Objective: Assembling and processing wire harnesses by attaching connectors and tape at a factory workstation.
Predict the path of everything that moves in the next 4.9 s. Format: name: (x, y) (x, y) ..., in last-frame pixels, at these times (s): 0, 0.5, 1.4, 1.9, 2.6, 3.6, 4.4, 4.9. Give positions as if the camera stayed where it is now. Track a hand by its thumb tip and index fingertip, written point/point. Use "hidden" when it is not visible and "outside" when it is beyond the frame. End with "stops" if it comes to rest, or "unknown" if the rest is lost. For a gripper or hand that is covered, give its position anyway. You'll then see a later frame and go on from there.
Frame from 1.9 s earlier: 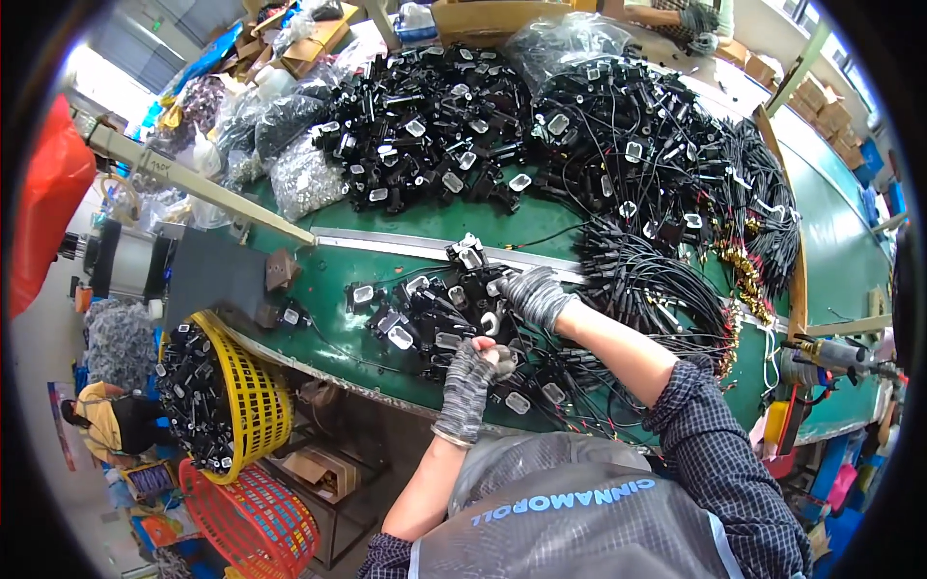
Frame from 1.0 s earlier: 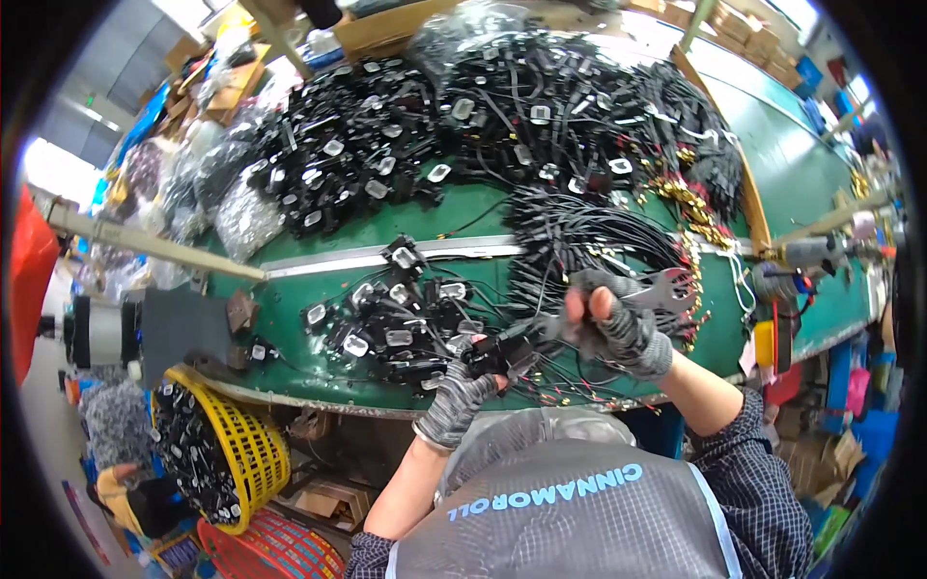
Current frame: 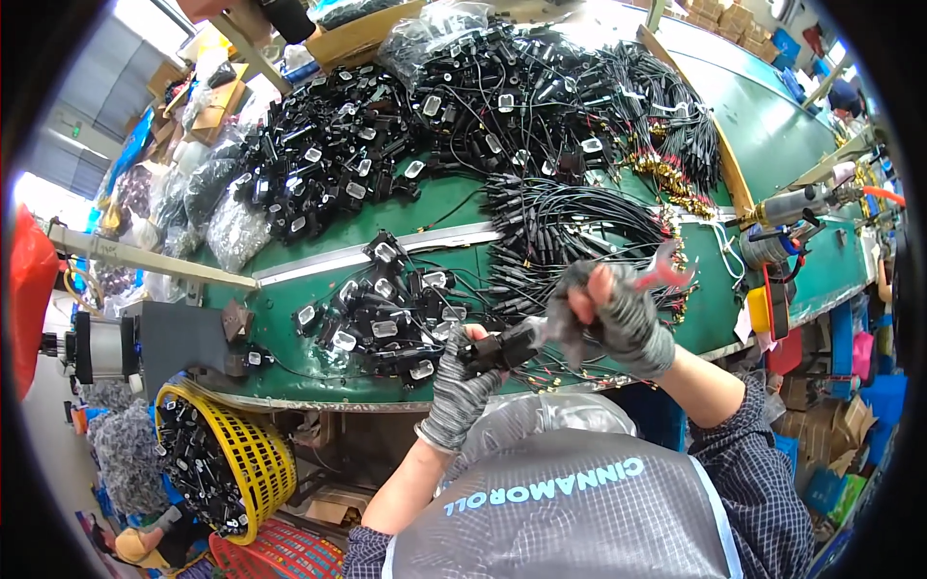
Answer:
metal open-ended wrench: (616, 294) (609, 270) (619, 285) (586, 339) (574, 254) (617, 285) (538, 258) (588, 331)
black plastic housing with cable: (503, 349) (509, 354) (509, 342) (499, 344) (512, 351) (499, 340) (530, 357) (492, 341)
left hand: (505, 372)/(490, 342) (511, 369)/(500, 346) (510, 361)/(499, 338) (513, 359)/(497, 335) (504, 361)/(497, 331) (514, 365)/(492, 322) (508, 359)/(516, 328) (517, 368)/(498, 320)
right hand: (594, 272)/(577, 320) (578, 259)/(569, 312) (568, 261)/(548, 302) (551, 285)/(539, 309) (544, 253)/(546, 305) (564, 260)/(561, 309) (521, 285)/(514, 301) (536, 332)/(524, 319)

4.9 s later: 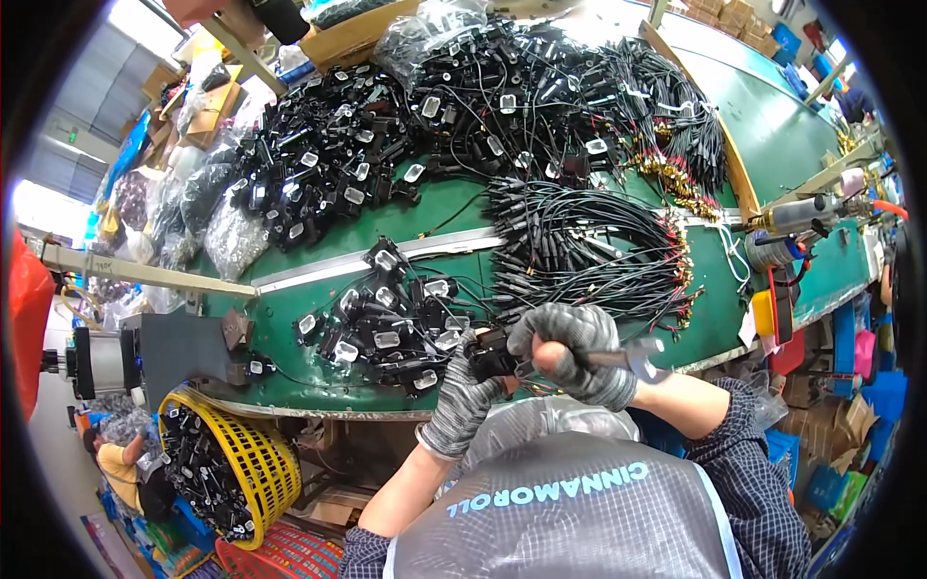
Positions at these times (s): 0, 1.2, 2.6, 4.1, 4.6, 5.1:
metal open-ended wrench: (594, 358) (559, 262) (532, 192) (572, 296) (590, 354) (579, 363)
black plastic housing with cable: (494, 358) (519, 363) (499, 192) hidden hidden hidden
black plastic housing with cable: (384, 259) (384, 259) (384, 259) (499, 360) (499, 358) (491, 362)
left hand: (520, 385)/(501, 335) (510, 376)/(505, 339) (477, 290)/(470, 260) (500, 372)/(487, 336) (509, 375)/(499, 347) (510, 379)/(496, 350)
right hand: (541, 363)/(528, 342) (542, 247)/(542, 298) (535, 200)/(528, 190) (525, 296)/(523, 323) (564, 325)/(555, 358) (552, 312)/(540, 335)

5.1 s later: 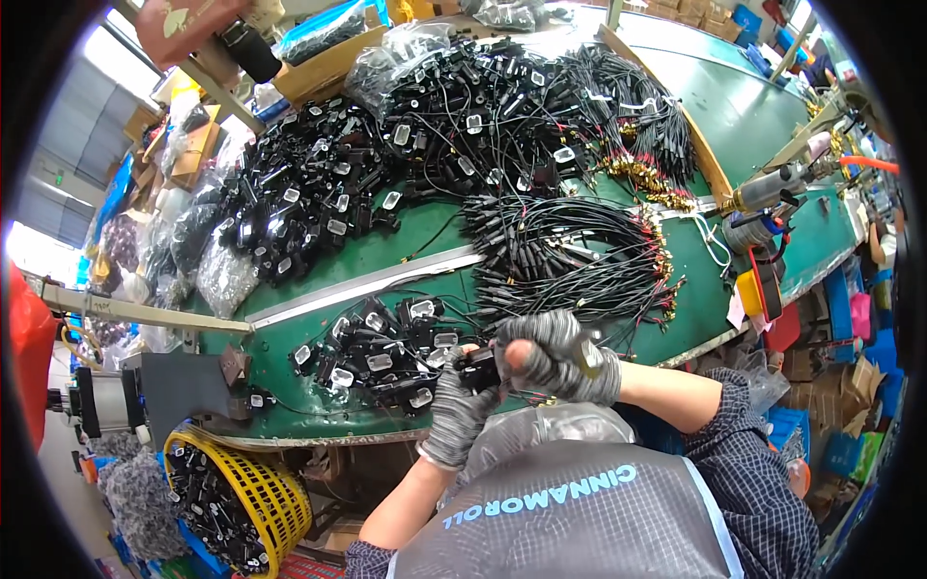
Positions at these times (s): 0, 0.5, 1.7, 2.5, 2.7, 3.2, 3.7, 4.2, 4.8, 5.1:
metal open-ended wrench: (559, 358) (565, 348) (543, 274) (543, 277) (545, 268) (561, 295) (568, 360) (584, 281) (559, 360) (558, 219)
black plastic housing with cable: (481, 371) (487, 363) (504, 373) (509, 372) (511, 370) (507, 375) (488, 354) (498, 360) (489, 358) (480, 315)
left hand: (499, 384)/(482, 358) (509, 380)/(491, 349) (492, 382)/(487, 353) (502, 377)/(491, 348) (504, 377)/(501, 347) (505, 372)/(499, 351) (514, 375)/(492, 334) (508, 377)/(488, 340) (506, 369)/(485, 330) (485, 330)/(468, 294)
right hand: (525, 312)/(520, 337) (515, 331)/(528, 354) (531, 255)/(526, 315) (502, 291)/(519, 325) (535, 243)/(534, 302) (515, 286)/(520, 338) (513, 344)/(523, 348) (543, 269)/(534, 314) (498, 349)/(512, 345) (511, 224)/(515, 260)

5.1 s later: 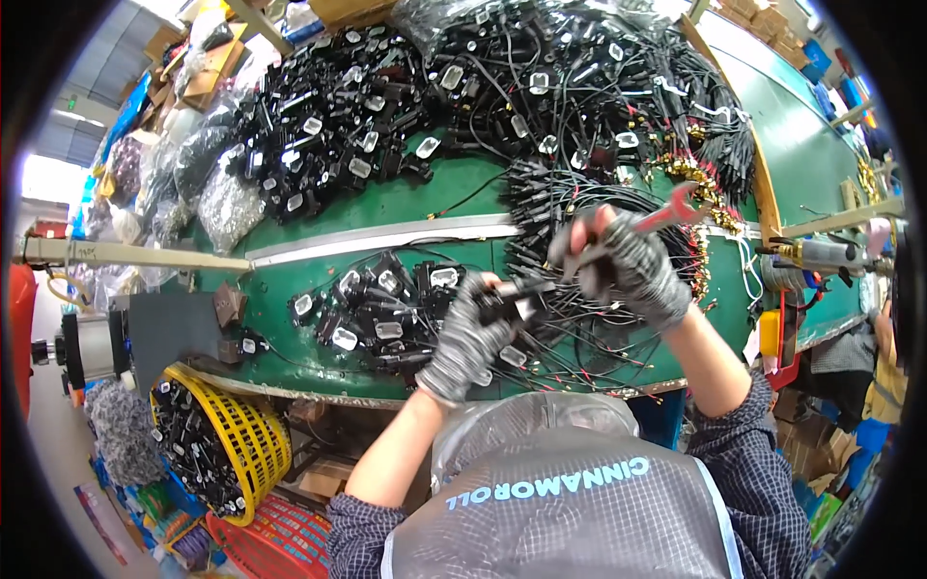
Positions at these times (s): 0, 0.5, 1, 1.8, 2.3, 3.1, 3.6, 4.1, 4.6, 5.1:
metal open-ended wrench: (634, 232) (630, 83) (604, 313) (602, 336) (616, 374) (641, 357) (649, 355) (631, 384) (622, 388) (607, 391)
black plastic housing with cable: hidden hidden hidden (527, 390) (517, 380) (516, 373) (519, 367) (511, 373) stops
left hand: (516, 325)/(504, 281) (500, 345)/(481, 310) (515, 361)/(491, 337) (521, 402)/(525, 368) (519, 400)/(518, 363) (520, 397)/(510, 363) (524, 391)/(513, 352) (527, 392)/(514, 363) (525, 394)/(511, 357) (521, 384)/(516, 357)
right hand: (581, 224)/(573, 264) (588, 90)/(585, 90) (586, 287)/(577, 321) (576, 314)/(574, 366) (593, 359)/(560, 382) (623, 320)/(578, 358) (656, 323)/(607, 360) (609, 359)/(583, 373) (611, 345)/(580, 364) (574, 366)/(555, 358)

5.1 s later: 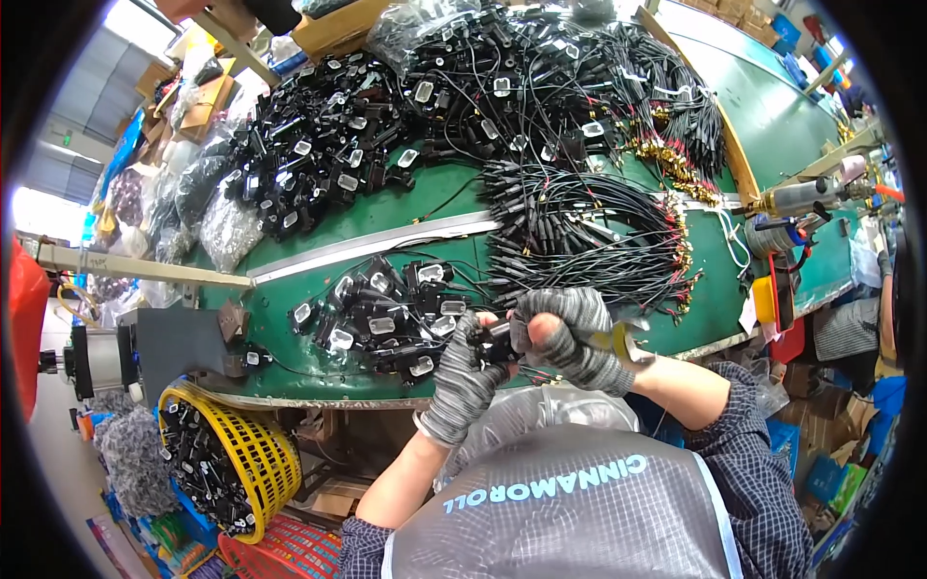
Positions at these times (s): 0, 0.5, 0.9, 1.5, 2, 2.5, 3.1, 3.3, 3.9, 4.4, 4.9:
metal open-ended wrench: (582, 339) (585, 315) (583, 333) (553, 265) (584, 297) (582, 302) (566, 279) (556, 205) (468, 319) (541, 290) (533, 282)
black plastic housing with cable: (495, 343) (501, 343) (494, 338) (507, 340) (500, 332) (513, 348) (483, 311) (493, 260) hidden hidden hidden
black plastic housing with cable: (453, 307) (453, 307) (453, 307) (453, 307) (453, 307) (453, 307) (455, 317) (455, 320) (455, 325) (461, 330) (502, 362)
left hand: (508, 357)/(500, 330) (512, 354)/(501, 324) (511, 354)/(500, 325) (514, 355)/(503, 321) (516, 357)/(500, 312) (522, 367)/(513, 327) (486, 337)/(473, 302) (455, 310)/(437, 282) (382, 339)/(371, 329) (463, 345)/(469, 326) (484, 364)/(491, 332)
right hand: (542, 311)/(530, 316) (541, 293)/(540, 328) (531, 310)/(535, 325) (513, 263)/(523, 305) (521, 293)/(523, 320) (524, 302)/(537, 330) (530, 274)/(535, 289) (523, 218)/(525, 217) (471, 308)/(477, 299) (486, 300)/(506, 299) (522, 252)/(530, 301)

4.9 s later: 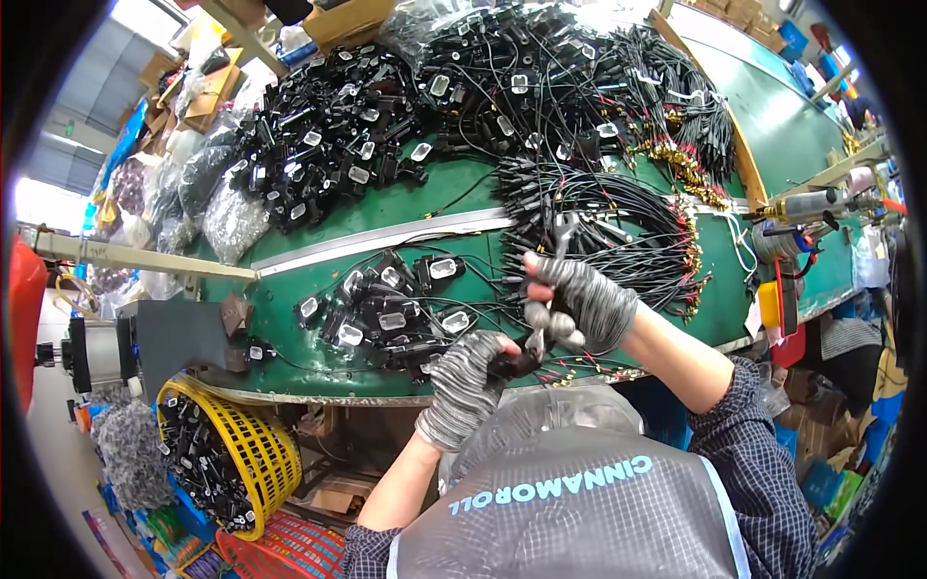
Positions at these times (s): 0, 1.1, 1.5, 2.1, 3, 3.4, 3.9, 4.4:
metal open-ended wrench: (550, 282) (621, 286) (607, 257) (523, 274) (525, 310) (490, 261) (502, 288) (491, 362)
black plastic housing with cable: (514, 362) (532, 337) (529, 328) (481, 326) (462, 369) (463, 368) (448, 369) (429, 385)
left hand: (497, 364)/(505, 332) (537, 356)/(524, 324) (535, 336)/(524, 321) (490, 332)/(483, 324) (474, 387)/(448, 359) (469, 384)/(446, 365) (463, 387)/(436, 365) (446, 384)/(430, 371)
right hand: (540, 251)/(547, 301) (598, 244)/(587, 291) (588, 219)/(584, 270) (516, 232)/(528, 271) (470, 298)/(489, 332) (449, 287)/(479, 332) (440, 303)/(451, 340) (427, 359)/(459, 367)

